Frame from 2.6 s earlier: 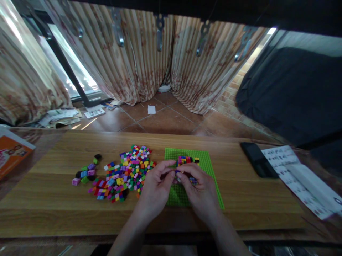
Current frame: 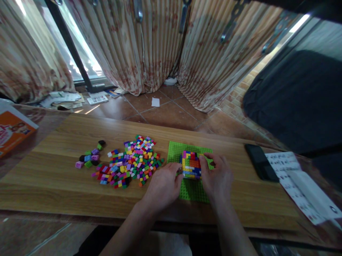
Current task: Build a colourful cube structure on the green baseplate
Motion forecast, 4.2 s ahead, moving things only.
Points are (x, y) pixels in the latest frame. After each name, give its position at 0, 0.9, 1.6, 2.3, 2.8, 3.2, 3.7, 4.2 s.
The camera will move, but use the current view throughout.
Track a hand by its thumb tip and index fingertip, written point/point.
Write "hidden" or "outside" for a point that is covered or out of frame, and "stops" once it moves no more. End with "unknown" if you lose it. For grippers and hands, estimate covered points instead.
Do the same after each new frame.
left hand: (181, 176)/(183, 170) (181, 176)/(183, 171) (177, 168)/(181, 166) (117, 140)/(118, 138) (102, 142)/(103, 139) (99, 142)/(100, 139) (98, 142)/(100, 140) (102, 143)/(103, 140)
right hand: (203, 156)/(203, 156) (197, 155)/(198, 154) (212, 151)/(207, 150) (142, 190)/(141, 185) (144, 180)/(137, 180) (130, 188)/(120, 181) (128, 184)/(123, 180) (124, 189)/(117, 183)

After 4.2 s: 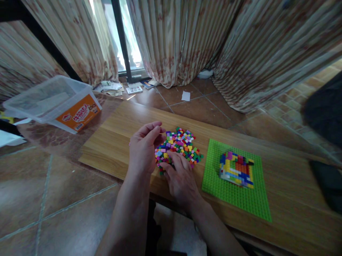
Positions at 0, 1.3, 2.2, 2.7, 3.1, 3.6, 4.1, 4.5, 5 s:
small black brick: hidden (215, 158) (233, 158) (284, 157) (280, 161) (273, 160) (264, 162) (251, 159) hidden
small purple brick: hidden hidden hidden hidden (216, 153) (222, 156) (221, 156) (219, 155) (220, 159)
left hand: (163, 127)/(162, 125) (218, 155)/(215, 153) (218, 157)/(211, 153) (214, 151)/(210, 148) (223, 152)/(219, 150) (227, 155)/(224, 152) (225, 156)/(222, 154) (221, 154)/(222, 151) (219, 155)/(225, 153)
right hand: (166, 172)/(160, 165) (213, 162)/(211, 155) (230, 162)/(229, 157) (285, 160)/(284, 154) (282, 160)/(278, 160) (273, 163)/(271, 159) (270, 160)/(261, 162) (251, 165)/(249, 161) (234, 161)/(229, 154)

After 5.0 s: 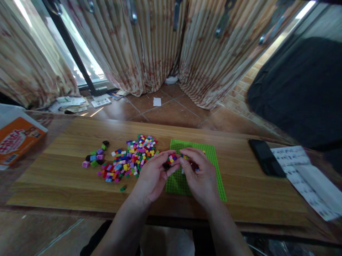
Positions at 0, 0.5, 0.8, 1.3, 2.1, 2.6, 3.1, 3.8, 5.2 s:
small red brick: hidden (175, 161) (178, 160) (177, 163) (157, 170) (158, 176) (160, 183) stops
left hand: (171, 156)/(175, 153) (175, 160)/(175, 155) (178, 159)/(176, 165) (179, 161)/(176, 168) (151, 148)/(149, 154) (158, 151)/(159, 159) (166, 157)/(168, 164) unknown
right hand: (182, 159)/(177, 153) (176, 164)/(172, 160) (177, 164)/(175, 161) (176, 167)/(173, 168) (159, 173)/(154, 171) (163, 167)/(158, 164) (167, 159)/(164, 155) (173, 155)/(174, 154) (171, 157)/(172, 154)

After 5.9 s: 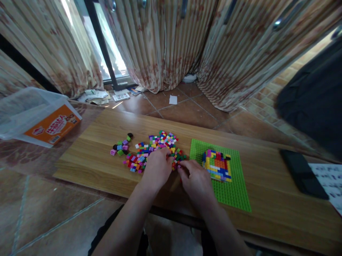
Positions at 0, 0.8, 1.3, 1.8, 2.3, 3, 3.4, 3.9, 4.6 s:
small dark brick: hidden (159, 154) (177, 160) (187, 158) (217, 156) (225, 158) (226, 157) (227, 155) hidden
left hand: (172, 157)/(173, 159) (165, 140)/(168, 143) (174, 141)/(185, 147) (178, 143)/(188, 144) (196, 152)/(195, 149) (207, 168)/(204, 159) (206, 170)/(204, 160) (207, 171)/(206, 162) (205, 165)/(205, 158)
right hand: (182, 168)/(178, 167) (180, 168)/(179, 171) (179, 164)/(175, 159) (191, 163)/(184, 158) (219, 160)/(214, 157) (229, 161)/(224, 159) (230, 160)/(225, 158) (231, 156)/(227, 158) (241, 153)/(239, 157)

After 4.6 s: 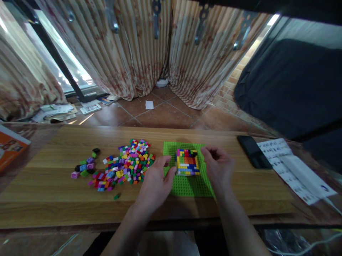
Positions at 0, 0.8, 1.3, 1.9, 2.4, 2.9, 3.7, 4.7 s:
small dark green brick: (117, 196) (117, 196) (117, 196) (118, 193) (190, 152) (191, 154) (154, 167) (198, 154)
left hand: (173, 167)/(174, 160) (110, 148)/(110, 148) (84, 153)/(84, 150) (90, 154)/(90, 149) (137, 154)/(139, 151) (171, 159)/(171, 158) (111, 154)/(112, 149) (128, 152)/(129, 149)
right hand: (202, 148)/(202, 152) (152, 175)/(147, 176) (130, 190)/(125, 190) (121, 194)/(115, 196) (191, 155)/(189, 151) (192, 158)/(190, 154) (156, 170)/(153, 169) (198, 156)/(197, 154)

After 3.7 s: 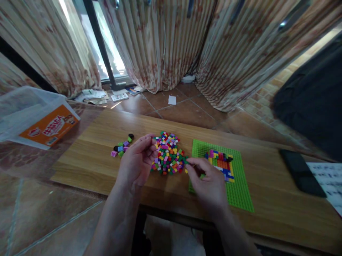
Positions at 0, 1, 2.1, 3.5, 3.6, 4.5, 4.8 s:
green baseplate with brick structure: (219, 173) (219, 173) (219, 173) (213, 170) (213, 169) (219, 170) (219, 170)
small dark green brick: (186, 161) (232, 159) hidden hidden hidden hidden hidden
left hand: (151, 140)/(153, 136) (166, 142)/(169, 138) (165, 142)/(168, 138) (169, 143)/(171, 140) (169, 143)/(171, 139) (167, 143)/(168, 139) (166, 143)/(167, 138)
right hand: (189, 165)/(186, 163) (234, 160)/(231, 158) (232, 158)/(232, 158) (226, 158)/(227, 157) (228, 157)/(227, 158) (212, 165)/(210, 156) (194, 162)/(186, 159)

